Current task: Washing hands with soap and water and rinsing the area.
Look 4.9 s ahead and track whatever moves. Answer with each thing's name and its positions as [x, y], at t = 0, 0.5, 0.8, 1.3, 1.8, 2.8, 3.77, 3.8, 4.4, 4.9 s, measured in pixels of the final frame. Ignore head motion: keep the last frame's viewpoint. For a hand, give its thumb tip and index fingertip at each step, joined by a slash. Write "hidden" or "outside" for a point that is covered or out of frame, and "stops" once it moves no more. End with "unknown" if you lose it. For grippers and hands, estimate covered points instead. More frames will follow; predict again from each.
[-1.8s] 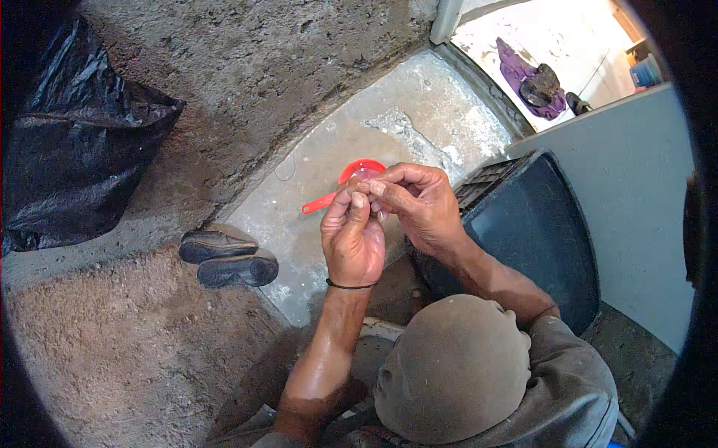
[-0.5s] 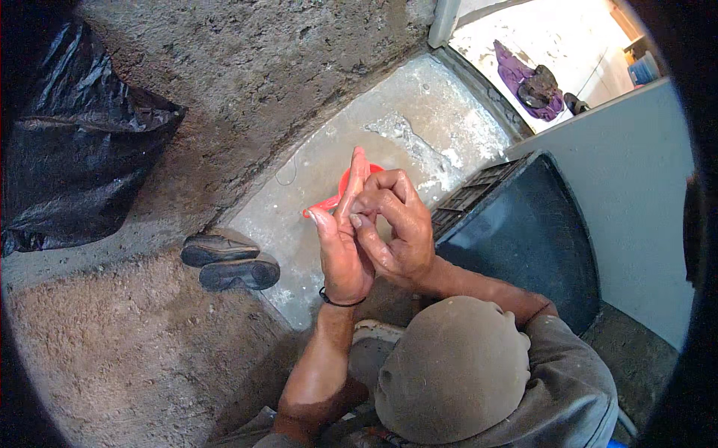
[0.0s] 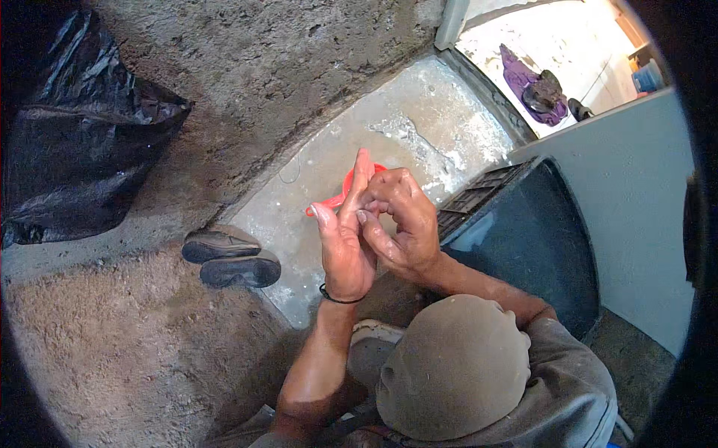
left hand: [301, 205]/[367, 160] [314, 186]/[364, 162] [319, 185]/[348, 191] [371, 208]/[375, 188] [362, 207]/[375, 194] [358, 210]/[364, 194] [358, 219]/[368, 208] [357, 219]/[367, 207] [375, 208]/[382, 207] [384, 216]/[388, 200]
right hand: [367, 215]/[364, 194] [370, 217]/[370, 196] [382, 209]/[377, 197] [375, 197]/[379, 153] [370, 207]/[377, 162] [364, 207]/[382, 157] [365, 218]/[380, 159] [365, 218]/[380, 159] [364, 201]/[402, 160] [372, 194]/[417, 156]

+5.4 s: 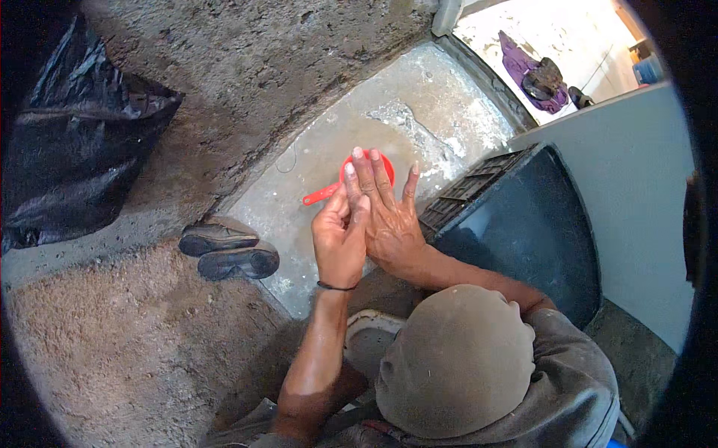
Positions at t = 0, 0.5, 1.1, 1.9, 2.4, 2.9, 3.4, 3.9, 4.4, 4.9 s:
left hand: [355, 192]/[356, 175] [343, 174]/[350, 167] [335, 183]/[338, 166] [334, 184]/[343, 172] [304, 209]/[308, 214] [315, 210]/[316, 220] [320, 208]/[320, 217] [307, 187]/[329, 175] [308, 184]/[328, 183] [303, 203]/[308, 226]
right hand: [351, 215]/[350, 170] [350, 233]/[341, 191] [349, 242]/[336, 205] [349, 243]/[336, 202] [341, 250]/[341, 217] [327, 260]/[336, 233] [327, 260]/[332, 235] [340, 250]/[320, 225] [342, 251]/[323, 216] [481, 184]/[472, 193]

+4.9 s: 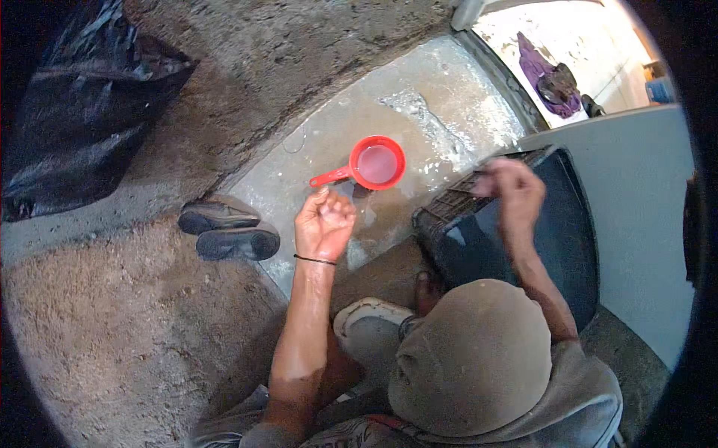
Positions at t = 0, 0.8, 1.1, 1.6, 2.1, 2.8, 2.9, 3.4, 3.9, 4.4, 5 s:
left hand: [314, 183]/[317, 207] [330, 175]/[347, 171] [290, 171]/[299, 168] [312, 176]/[310, 149] [320, 167]/[325, 141] [325, 168]/[329, 150] [326, 168]/[330, 151] [326, 167]/[333, 152] [330, 166]/[339, 147] [332, 158]/[360, 166] [349, 161]/[353, 153]
right hand: [495, 178]/[486, 186] [325, 190]/[323, 166] [354, 208]/[348, 192] [342, 197]/[347, 178] [349, 189]/[355, 173] [353, 191]/[355, 177] [355, 187]/[356, 177] [352, 189]/[356, 174] [360, 187]/[365, 177] [356, 191]/[339, 152] [354, 199]/[350, 149]

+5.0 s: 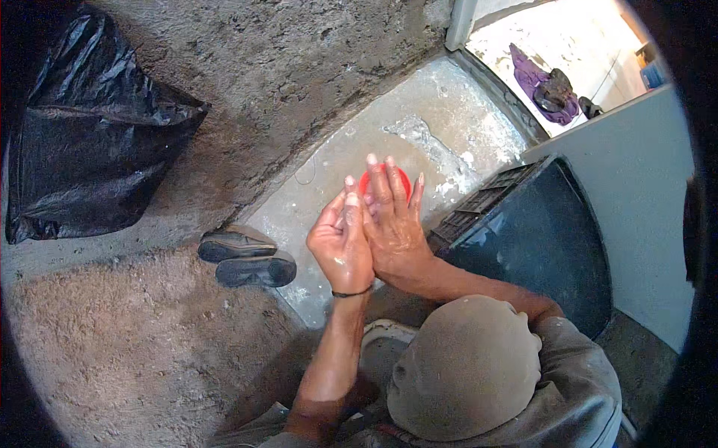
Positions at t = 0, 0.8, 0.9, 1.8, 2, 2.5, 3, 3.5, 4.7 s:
left hand: [350, 193]/[355, 185] [358, 215]/[352, 189] [356, 216]/[351, 191] [338, 194]/[348, 201] [341, 195]/[353, 202] [346, 202]/[350, 199] [360, 207]/[354, 187] [349, 206]/[353, 192] [349, 221]/[364, 221]
right hand: [359, 227]/[351, 182] [355, 229]/[355, 187] [355, 228]/[355, 187] [353, 234]/[336, 196] [353, 236]/[340, 196] [355, 237]/[340, 199] [354, 230]/[333, 192] [350, 241]/[326, 209] [376, 264]/[354, 246]

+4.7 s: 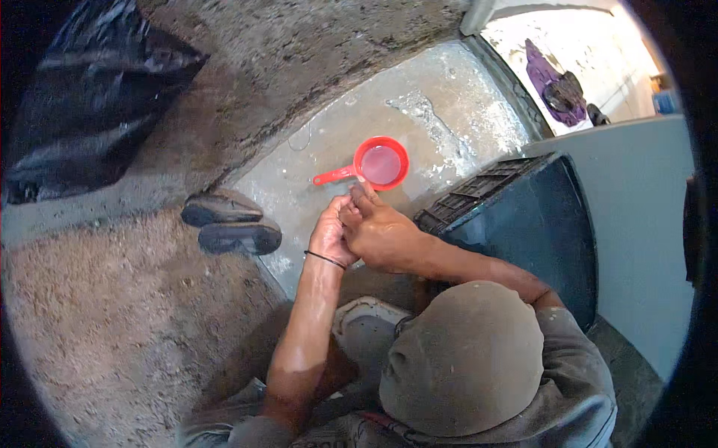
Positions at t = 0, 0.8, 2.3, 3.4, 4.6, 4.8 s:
red plastic water dipper: [379, 164] [379, 164] [379, 164] [379, 164] [295, 288] [300, 260]
left hand: [343, 191]/[359, 192] [289, 267]/[292, 258] [318, 299]/[321, 305] [311, 309]/[314, 305] [306, 310]/[304, 303] [308, 308]/[309, 308]
right hand: [367, 238]/[346, 218] [566, 212]/[567, 214] [360, 265]/[341, 259] [356, 162]/[345, 172] [336, 299]/[332, 291] [332, 276]/[332, 265]

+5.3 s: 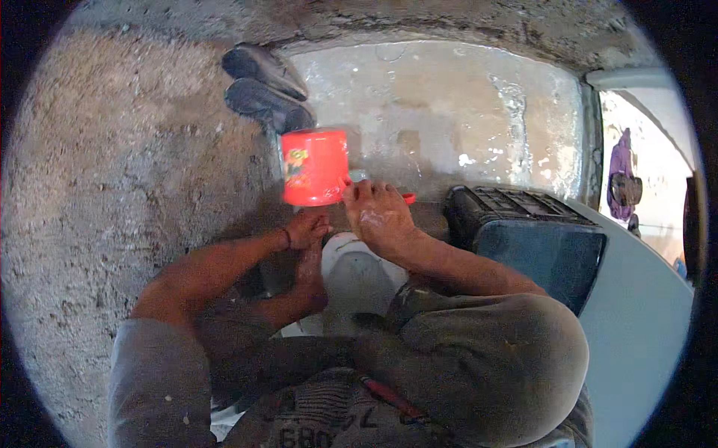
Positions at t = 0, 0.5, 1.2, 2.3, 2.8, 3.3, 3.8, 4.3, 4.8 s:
red plastic water dipper: [317, 168] [605, 274] [558, 271] [543, 310] [565, 284] [585, 134] [609, 160] [588, 300] [541, 263]
left hand: [329, 226]/[326, 220] [328, 172]/[316, 186] [444, 150]/[444, 160] [443, 136]/[443, 142] [452, 150]/[454, 157] [413, 138]/[415, 143] [379, 131]/[379, 135] [393, 145]/[393, 150] [381, 140]/[382, 143]
right hand: [363, 207]/[359, 189] [571, 287]/[584, 293] [538, 314]/[541, 306] [514, 335]/[522, 329] [565, 327]/[553, 328] [581, 165]/[573, 161] [584, 158]/[585, 157] [555, 319]/[559, 320] [523, 289]/[512, 293]

